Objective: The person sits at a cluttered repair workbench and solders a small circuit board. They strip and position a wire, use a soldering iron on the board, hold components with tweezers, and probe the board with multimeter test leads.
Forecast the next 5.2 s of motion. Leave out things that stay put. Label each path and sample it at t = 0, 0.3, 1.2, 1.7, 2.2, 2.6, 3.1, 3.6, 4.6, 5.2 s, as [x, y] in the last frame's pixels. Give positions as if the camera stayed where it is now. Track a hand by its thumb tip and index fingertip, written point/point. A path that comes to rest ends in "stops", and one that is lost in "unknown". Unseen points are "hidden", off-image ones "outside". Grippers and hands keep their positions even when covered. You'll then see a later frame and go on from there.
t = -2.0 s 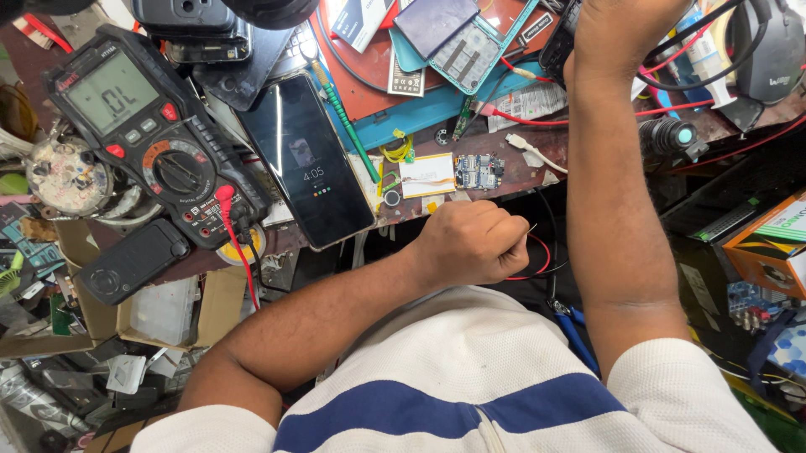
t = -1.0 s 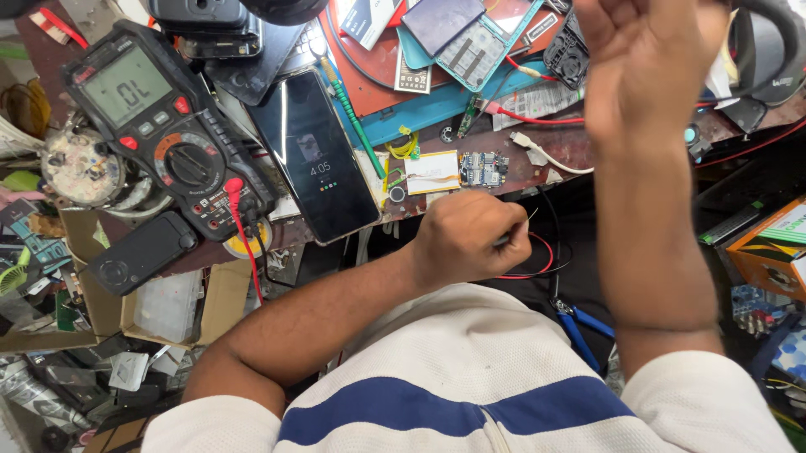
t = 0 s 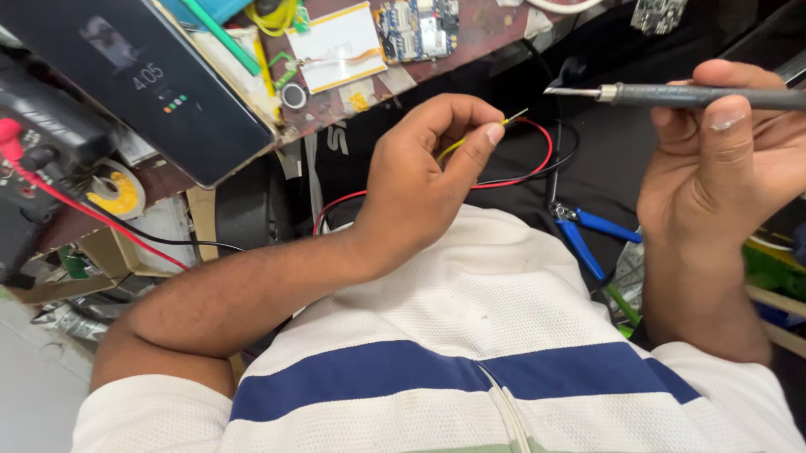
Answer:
short yellow wire: [504, 122] [508, 110] [524, 100] [524, 102] [522, 102] [520, 103] [519, 104] [520, 110] [534, 139] [507, 108]
soldering iron with dark grey handle: [686, 96] [660, 102] [652, 88] [648, 87] [645, 91] [640, 96] [635, 99] [636, 93] [652, 82] [627, 108]
left hand: [495, 131]/[496, 122] [498, 117]/[495, 109] [511, 112]/[506, 108] [512, 114]/[508, 111] [510, 115]/[505, 111] [509, 115]/[505, 112] [506, 118]/[502, 115] [508, 124]/[507, 116] [523, 147]/[516, 134] [407, 77]/[419, 52]
right hand: [724, 104]/[714, 96] [691, 102]/[681, 96] [678, 99]/[668, 88] [676, 100]/[665, 86] [676, 100]/[661, 86] [675, 106]/[660, 89] [677, 108]/[657, 90] [679, 108]/[658, 87] [688, 109]/[664, 85] [674, 128]/[652, 106]

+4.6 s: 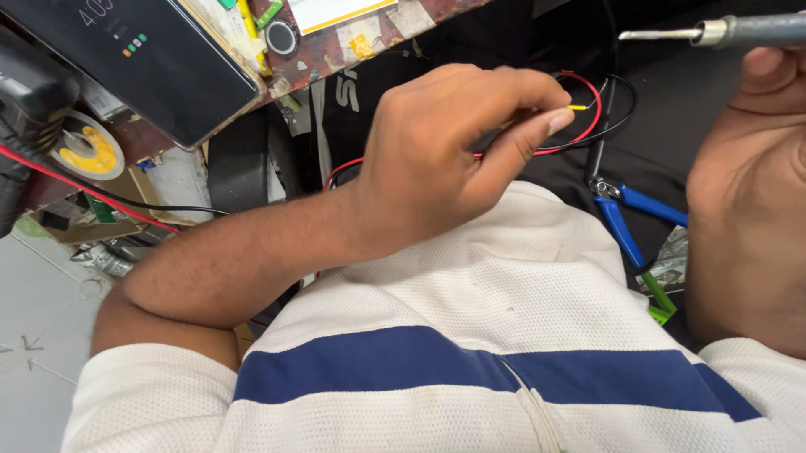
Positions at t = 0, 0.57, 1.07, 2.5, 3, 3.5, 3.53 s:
short yellow wire: [577, 108] [545, 65] [508, 15] [378, 41] [401, 107] [420, 165] [426, 170]
soldering iron with dark grey handle: [749, 31] [704, 67] outside hidden hidden hidden hidden
left hand: [560, 119]/[553, 100] [412, 17]/outside [479, 53]/[482, 11] [359, 61]/[349, 46] [371, 79]/[351, 88] [408, 166]/[400, 167] [412, 169]/[404, 171]
right hand: [796, 71]/[764, 35] [768, 98]/[739, 65] [784, 105]/[754, 68] unknown

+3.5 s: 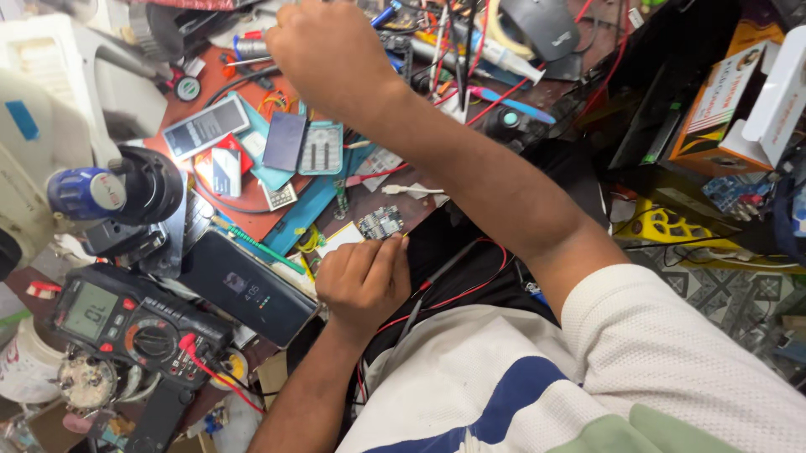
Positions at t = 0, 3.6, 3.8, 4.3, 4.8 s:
short yellow wire: [405, 235] [446, 235] [448, 234] hidden hidden
steel tweezers: [258, 60] hidden hidden hidden [581, 108]
left hand: [400, 238]/[396, 238] [441, 237]/[434, 237] [442, 238]/[436, 238] [414, 219]/[409, 220] [400, 208]/[392, 202]

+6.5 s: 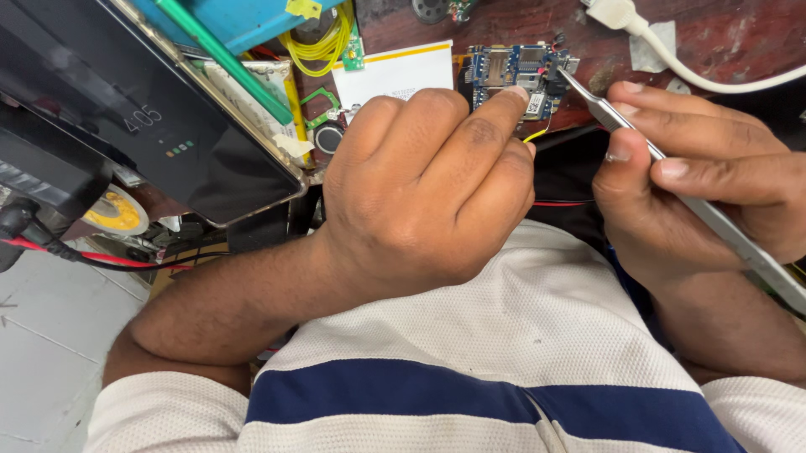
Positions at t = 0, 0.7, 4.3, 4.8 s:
short yellow wire: [535, 136] [526, 136] [514, 172] [523, 178]
left hand: [489, 155]/[495, 145] [483, 164]/[476, 157] [474, 184]/[474, 169] [483, 187]/[480, 171]
right hand: [612, 134]/[677, 159] [598, 140]/[683, 163] outside outside

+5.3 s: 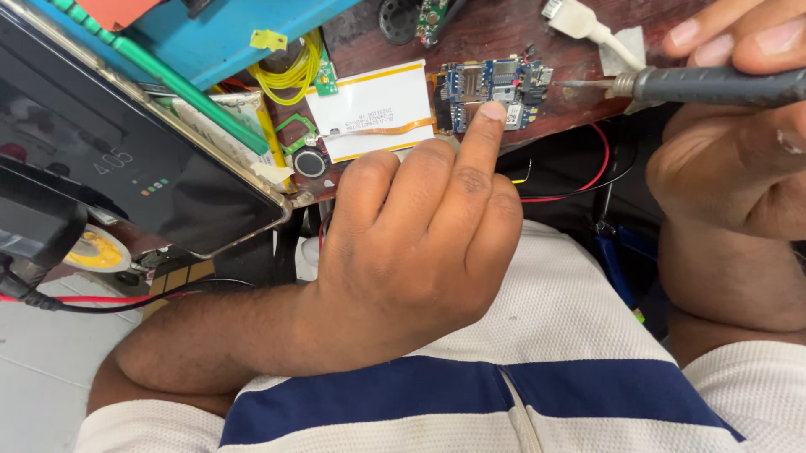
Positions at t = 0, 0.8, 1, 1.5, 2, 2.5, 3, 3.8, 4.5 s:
short yellow wire: [519, 180] [520, 183] [520, 183] [520, 181] [519, 180] [515, 180] [516, 178] [519, 173] [548, 115]
soldering iron with dark grey handle: [699, 86] [683, 74] [682, 75] [679, 75] [673, 76] [665, 73] [662, 76] [657, 91] [709, 54]
left hand: [482, 182]/[476, 180] [477, 183]/[474, 191] [477, 185]/[473, 190] [475, 184]/[473, 188] [477, 181]/[471, 191] [471, 182]/[466, 190] [466, 178]/[455, 190] [464, 188]/[462, 181] [511, 148]/[509, 115]
right hand: outside/[756, 58] [733, 132]/[713, 74] [727, 136]/[714, 88] [760, 122]/[712, 58] [741, 109]/[696, 57] [736, 103]/[693, 62] [725, 94]/[687, 66] [717, 82]/[684, 71] [722, 67]/[691, 75]

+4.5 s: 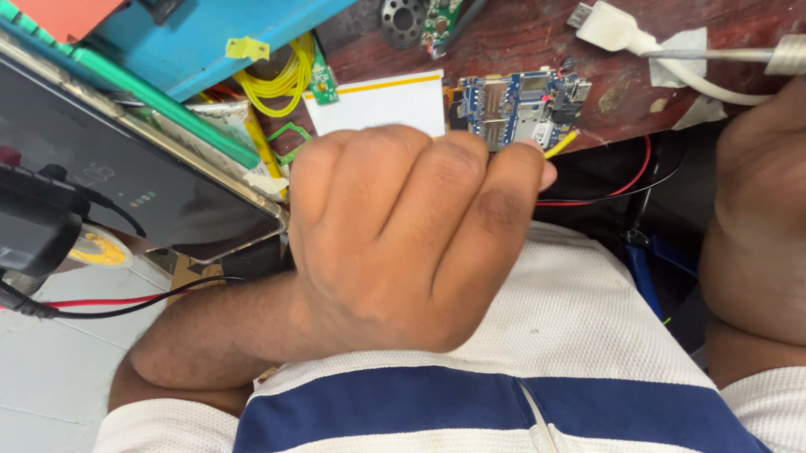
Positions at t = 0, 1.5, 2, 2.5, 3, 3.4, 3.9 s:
short yellow wire: [560, 145] [568, 126] [568, 128] [567, 129] [583, 122] [574, 138] [558, 133]
soldering iron with dark grey handle: [774, 55] [732, 135] [723, 137] [732, 132] [748, 118] [751, 118] [763, 102]
left hand: [515, 179]/[513, 143] [516, 138]/[528, 128] [513, 145]/[527, 131] [509, 153]/[527, 131] [525, 140]/[546, 134] [519, 153]/[525, 140] [494, 154]/[508, 141]
right hand: [788, 73]/[749, 78] outside/[761, 139] outside/[767, 131] outside/[764, 139] outside/[756, 134] outside/[755, 118] [795, 183]/[745, 105]

